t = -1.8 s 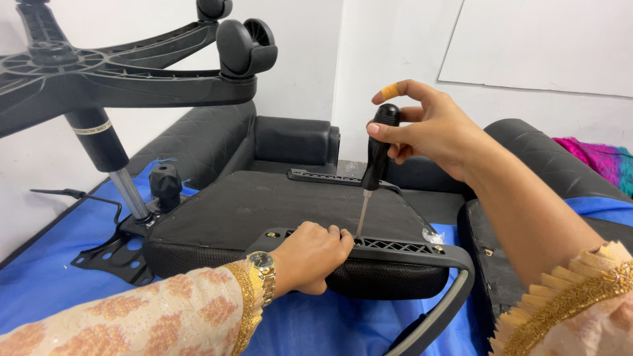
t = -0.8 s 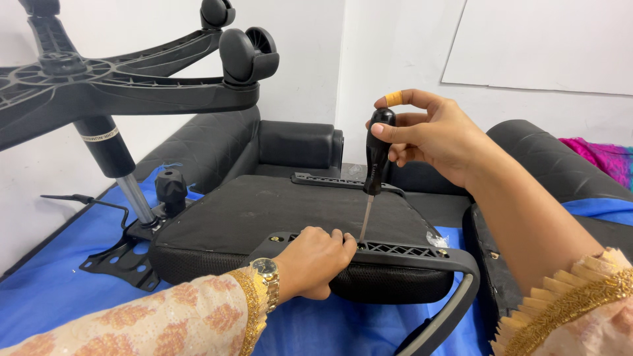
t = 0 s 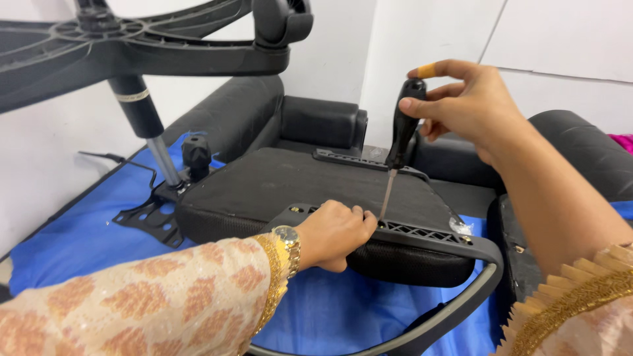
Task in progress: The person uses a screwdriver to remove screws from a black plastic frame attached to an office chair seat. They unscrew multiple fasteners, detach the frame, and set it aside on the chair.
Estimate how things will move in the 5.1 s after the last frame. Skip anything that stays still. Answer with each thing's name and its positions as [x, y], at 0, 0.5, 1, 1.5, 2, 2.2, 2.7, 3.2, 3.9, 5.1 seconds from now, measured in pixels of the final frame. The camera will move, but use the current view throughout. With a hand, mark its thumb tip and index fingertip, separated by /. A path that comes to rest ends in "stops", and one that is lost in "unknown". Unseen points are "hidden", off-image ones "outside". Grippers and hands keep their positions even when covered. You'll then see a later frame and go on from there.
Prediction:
black-handled screwdriver: [401, 143] [407, 146] [395, 145] [396, 144] [406, 146] [408, 147] [413, 150] [401, 147] [519, 136] [530, 157]
left hand: [336, 246]/[362, 218] [333, 247]/[360, 218] [334, 247]/[361, 218] [334, 248]/[362, 217] [334, 248]/[361, 218] [334, 247]/[362, 216] [335, 246]/[361, 217] [333, 246]/[358, 216] [324, 253]/[356, 214] [421, 272]/[436, 244]
right hand: [408, 107]/[413, 81] [407, 109]/[434, 84] [402, 104]/[401, 80] [399, 104]/[399, 75] [403, 104]/[415, 76] [423, 90]/[409, 76] [416, 97]/[440, 81] [408, 110]/[415, 80] [562, 97]/[616, 71] [551, 112]/[574, 77]

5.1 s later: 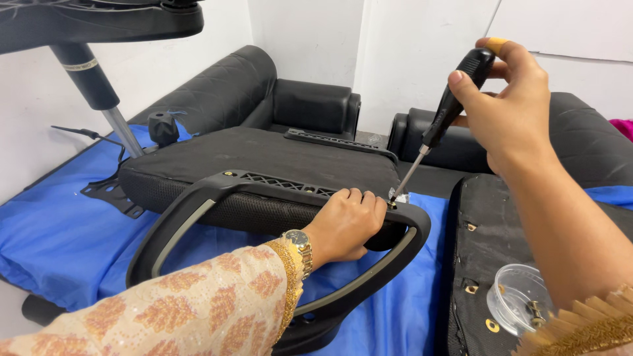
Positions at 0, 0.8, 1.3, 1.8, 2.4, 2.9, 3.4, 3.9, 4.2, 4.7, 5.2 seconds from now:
black-handled screwdriver: [441, 123] [435, 125] [434, 123] [433, 128] [429, 122] [421, 125] [419, 123] [405, 123] [407, 125] [424, 132] [416, 132]
left hand: [358, 240]/[368, 212] [384, 184]/[382, 202] [401, 180]/[381, 201] [401, 185]/[373, 202] [403, 186]/[374, 203] [397, 180]/[391, 198] [397, 203]/[393, 199] [412, 164]/[413, 174] [411, 160]/[416, 174] [412, 173]/[419, 181] [412, 176]/[415, 179]
right hand: [452, 77]/[476, 41] [448, 82]/[468, 53] [442, 73]/[462, 49] [446, 77]/[466, 54] [437, 71]/[454, 46] [433, 67]/[438, 52] [433, 59]/[433, 44] [406, 65]/[422, 42] [435, 111]/[411, 110] [416, 136]/[442, 119] [415, 121]/[430, 99]

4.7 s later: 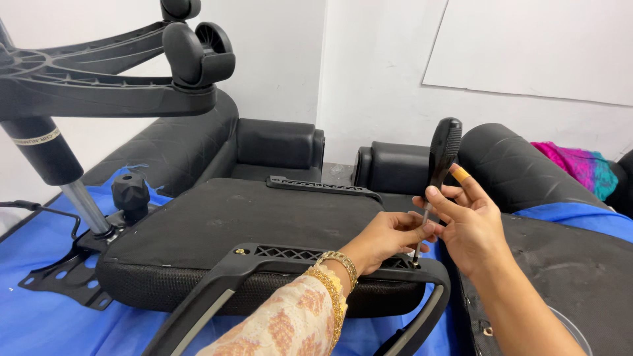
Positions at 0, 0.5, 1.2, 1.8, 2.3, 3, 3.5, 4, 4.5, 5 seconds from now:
black-handled screwdriver: [435, 183] [427, 184] [445, 190] [442, 188] [440, 190] [436, 189] [441, 189] [447, 191] [437, 191] [437, 192]
right hand: [433, 191]/[450, 168] [432, 177]/[438, 151] [439, 187]/[473, 144] [430, 191]/[485, 139] [433, 193]/[488, 144] [429, 193]/[427, 174] [421, 201]/[428, 179] [431, 196]/[438, 183] [432, 188]/[448, 150] [445, 161]/[460, 130]

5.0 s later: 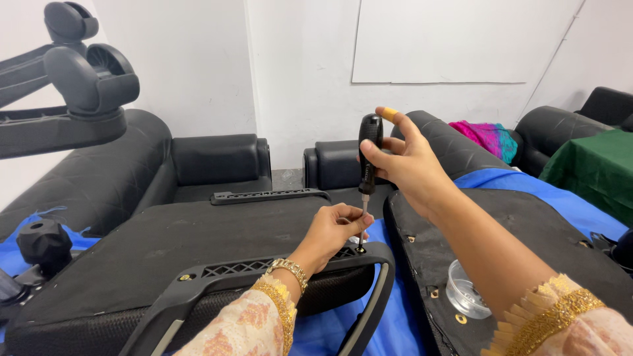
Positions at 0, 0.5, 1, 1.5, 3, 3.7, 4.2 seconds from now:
left hand: [372, 219]/[370, 218] [369, 220]/[365, 219] [367, 217]/[364, 220] [364, 219]/[361, 226] [363, 204]/[365, 207] [368, 206]/[371, 206] [370, 209]/[376, 207]
right hand: [365, 146]/[376, 118] [371, 136]/[380, 101] [368, 133]/[368, 111] [361, 135]/[359, 115] [351, 138]/[370, 121] [361, 140]/[379, 109] [363, 145]/[390, 109]

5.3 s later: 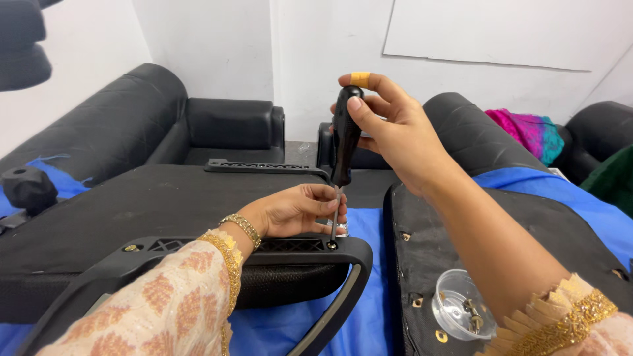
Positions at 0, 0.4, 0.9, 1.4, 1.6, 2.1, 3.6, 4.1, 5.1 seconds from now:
black-handled screwdriver: [342, 162] [345, 162] [347, 150] [370, 150] [363, 152] [354, 157] [337, 154] stops
left hand: [335, 202]/[339, 204] [328, 191]/[342, 192] [328, 171]/[334, 189] [349, 175]/[351, 193] [350, 197]/[348, 207] [344, 200]/[344, 211] [346, 165]/[343, 149] [348, 156]/[353, 153] [364, 141]/[343, 82]
right hand: [349, 103]/[340, 83] [337, 106]/[354, 87] [344, 100]/[357, 76] [394, 90]/[390, 76] [376, 93]/[382, 78] [375, 93]/[365, 79] [336, 206]/[330, 200] [339, 206]/[337, 197] [332, 213]/[330, 201]

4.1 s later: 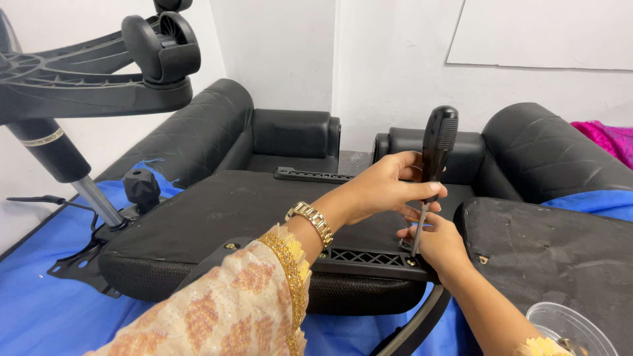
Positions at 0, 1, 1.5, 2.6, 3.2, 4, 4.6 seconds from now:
left hand: [441, 184]/[440, 178] [460, 169]/[436, 103] [437, 158]/[443, 102] [456, 129]/[440, 117] [450, 127]/[446, 111] [453, 134]/[454, 113] [468, 128]/[469, 112]
right hand: [409, 230]/[405, 220] [401, 238]/[398, 224] [401, 238]/[397, 226] [402, 237]/[399, 226] [411, 225]/[401, 223] [420, 213]/[405, 226] [409, 232]/[404, 226]

